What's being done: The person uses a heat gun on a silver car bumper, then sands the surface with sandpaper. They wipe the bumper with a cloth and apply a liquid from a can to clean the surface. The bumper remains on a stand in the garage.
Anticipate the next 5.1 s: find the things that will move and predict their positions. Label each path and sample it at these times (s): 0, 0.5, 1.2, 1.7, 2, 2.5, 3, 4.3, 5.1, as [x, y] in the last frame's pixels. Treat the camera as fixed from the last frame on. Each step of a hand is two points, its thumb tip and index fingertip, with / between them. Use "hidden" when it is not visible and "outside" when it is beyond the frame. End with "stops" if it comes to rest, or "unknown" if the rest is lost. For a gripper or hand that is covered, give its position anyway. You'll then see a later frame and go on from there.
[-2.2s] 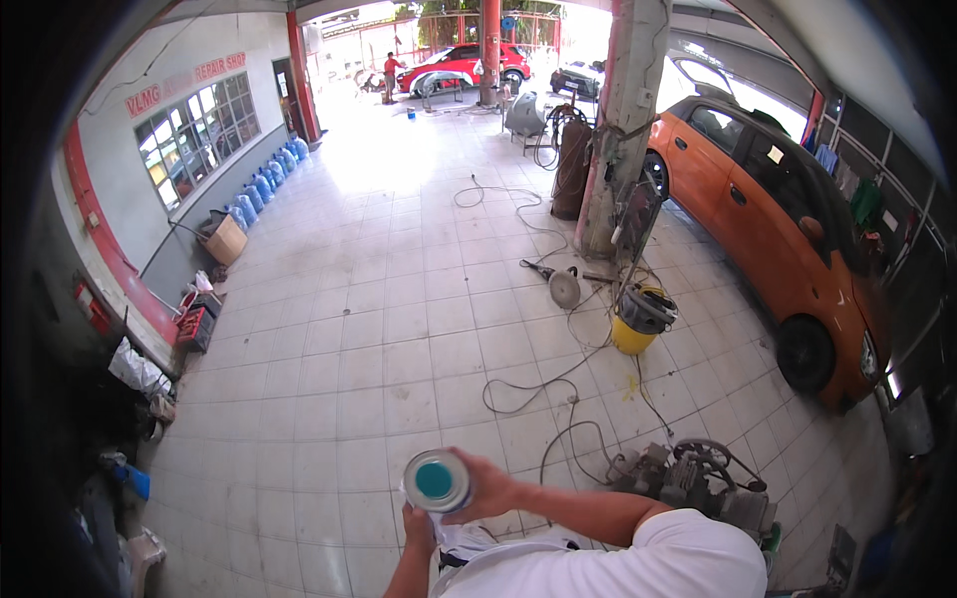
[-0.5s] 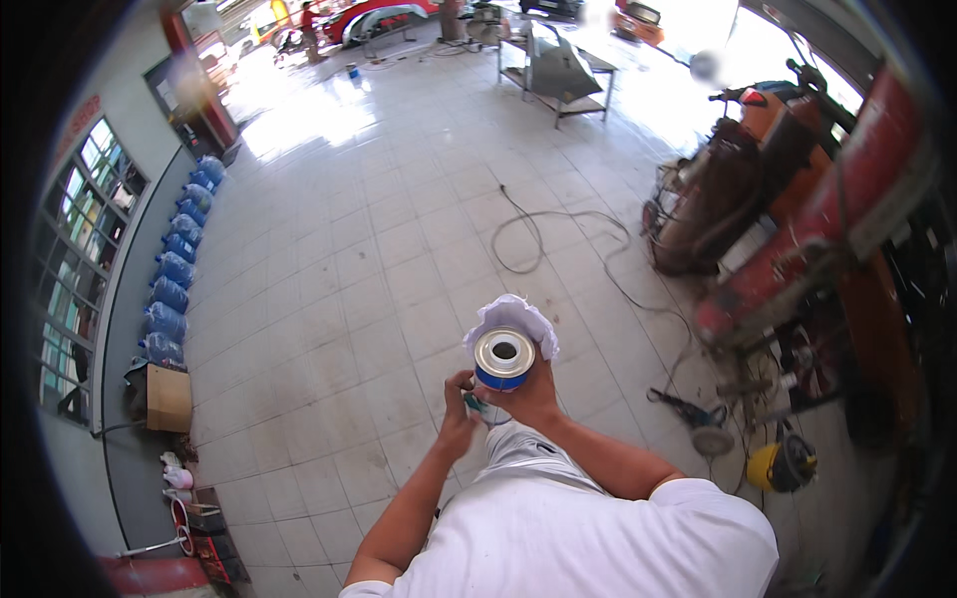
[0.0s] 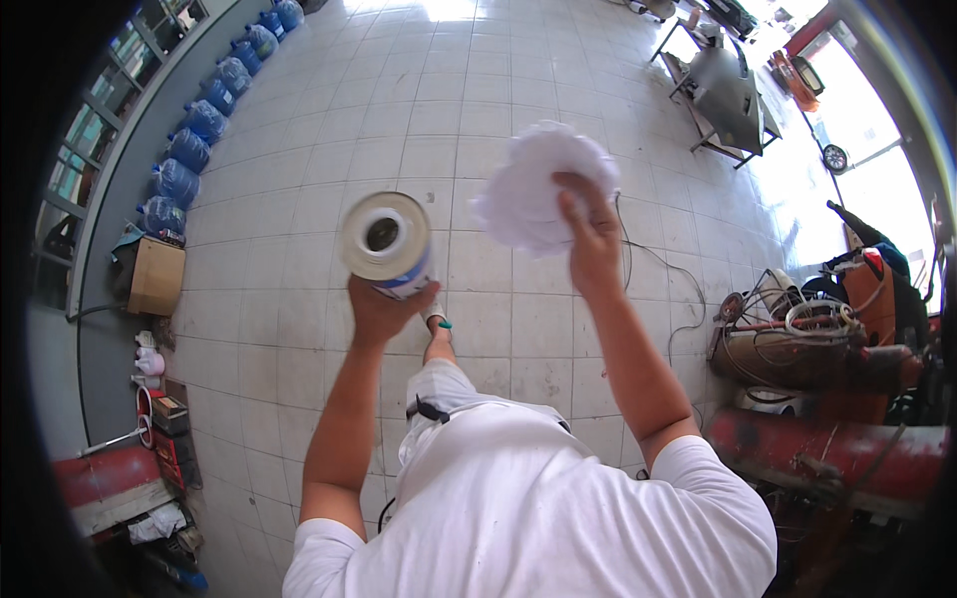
blue and white metal can: [389, 247] [332, 106] [353, 152] [355, 90] [365, 17] outside outside outside outside
teal can cap: [444, 323] [405, 105] [425, 150] [360, 68] hidden hidden hidden outside outside
white cloth: [544, 188] [516, 163] [439, 196] [393, 89] [398, 23] outside outside outside outside
left hand: [432, 286]/[398, 246] [353, 113]/[335, 102] [370, 158]/[352, 146] [349, 98]/[360, 83] [354, 23]/[371, 12] outside outside outside outside
right hand: [553, 207]/[557, 179] [526, 159]/[526, 155] [438, 185]/[442, 180] [370, 100]/[354, 91] [371, 33]/[364, 22] outside outside outside outside

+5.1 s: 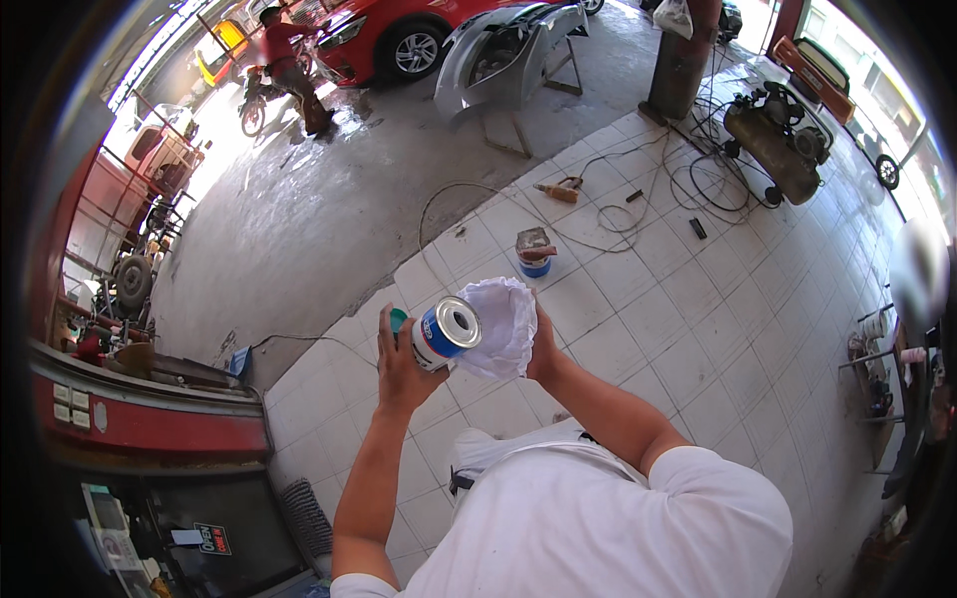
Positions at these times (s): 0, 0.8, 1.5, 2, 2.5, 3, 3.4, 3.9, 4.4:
blue and white metal can: [444, 332] [339, 176] [324, 129] [362, 60] [400, 30] [424, 18] [420, 22] [418, 26] [405, 37]
white cloth: [498, 327] [412, 138] [413, 69] [474, 37] [510, 19] [516, 27] [491, 40] [511, 16] [478, 37]
left hand: [440, 367]/[413, 320] [351, 190]/[331, 168] [331, 132]/[317, 124] [366, 65]/[359, 55] [402, 34]/[398, 27] [423, 24]/[427, 13] [418, 28]/[422, 20] [417, 31]/[418, 23] [403, 43]/[405, 34]
right hand: [528, 285]/[477, 292] [432, 119]/[409, 122] [433, 57]/[418, 58] [469, 37]/[484, 30] [502, 15]/[517, 14] [514, 23]/[528, 24] [490, 38]/[503, 37] [499, 19]/[510, 14] [463, 44]/[479, 35]

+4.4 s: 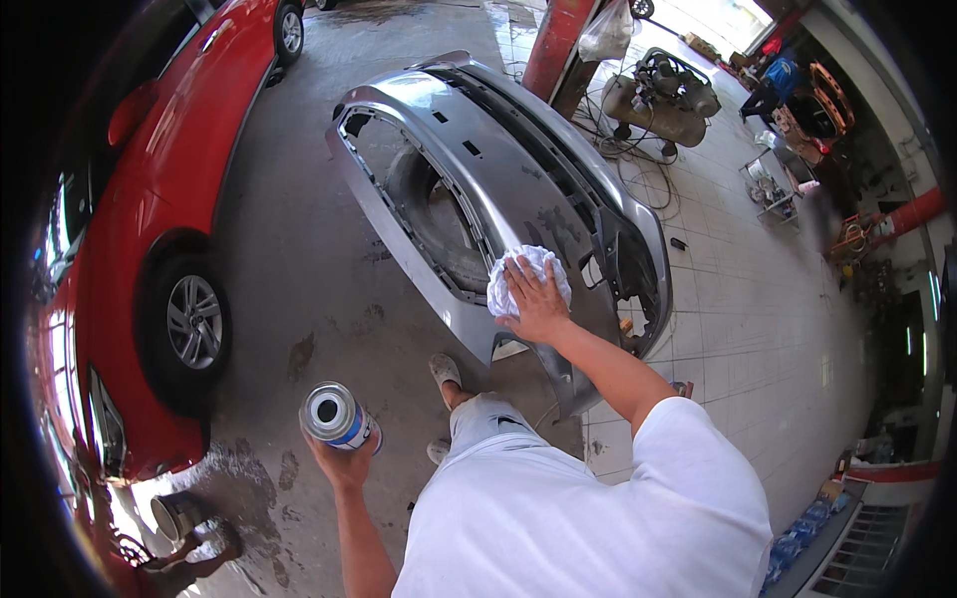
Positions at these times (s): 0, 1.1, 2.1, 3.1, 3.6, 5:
blue and white metal can: [338, 419] [361, 510] [370, 511] [359, 486] [355, 466] [336, 431]
teal can cap: hidden hidden [343, 514] [331, 491] [326, 474] [305, 426]
white cloth: [528, 284] [389, 205] stops
left hand: [370, 437]/[322, 410] [386, 497]/[350, 504] [392, 496]/[352, 507] [379, 477]/[342, 483] [377, 464]/[337, 467] [353, 433]/[319, 423]
right hand: [501, 317]/[506, 271] [386, 235]/[375, 214] [392, 222]/[382, 201] stops

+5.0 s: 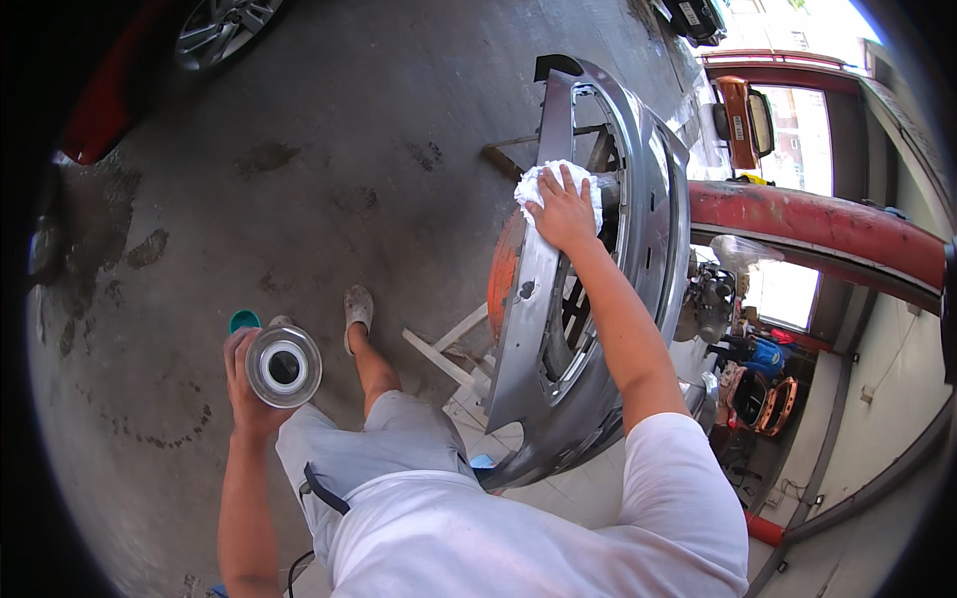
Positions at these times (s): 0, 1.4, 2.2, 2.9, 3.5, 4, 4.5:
blue and white metal can: [283, 366] [266, 375] [267, 419] [274, 466] [342, 539] [348, 570] [345, 551]
teal can cap: [244, 321] [227, 343] [233, 387] [257, 437] [331, 525] [339, 555] [343, 529]
white cloth: [558, 197] [512, 360] [528, 262] [554, 364] [481, 454] [571, 405] [495, 459]
left hand: [300, 382]/[270, 341] [283, 398]/[253, 360] [288, 440]/[265, 407] [282, 481]/[283, 461] [353, 544]/[351, 535] [361, 572]/[351, 561] [356, 556]/[345, 536]
right hand: [529, 212]/[540, 184] [487, 388]/[487, 353] [490, 281]/[504, 246] [529, 359]/[561, 344] [464, 464]/[466, 449] [541, 408]/[575, 397] [508, 456]/[499, 459]

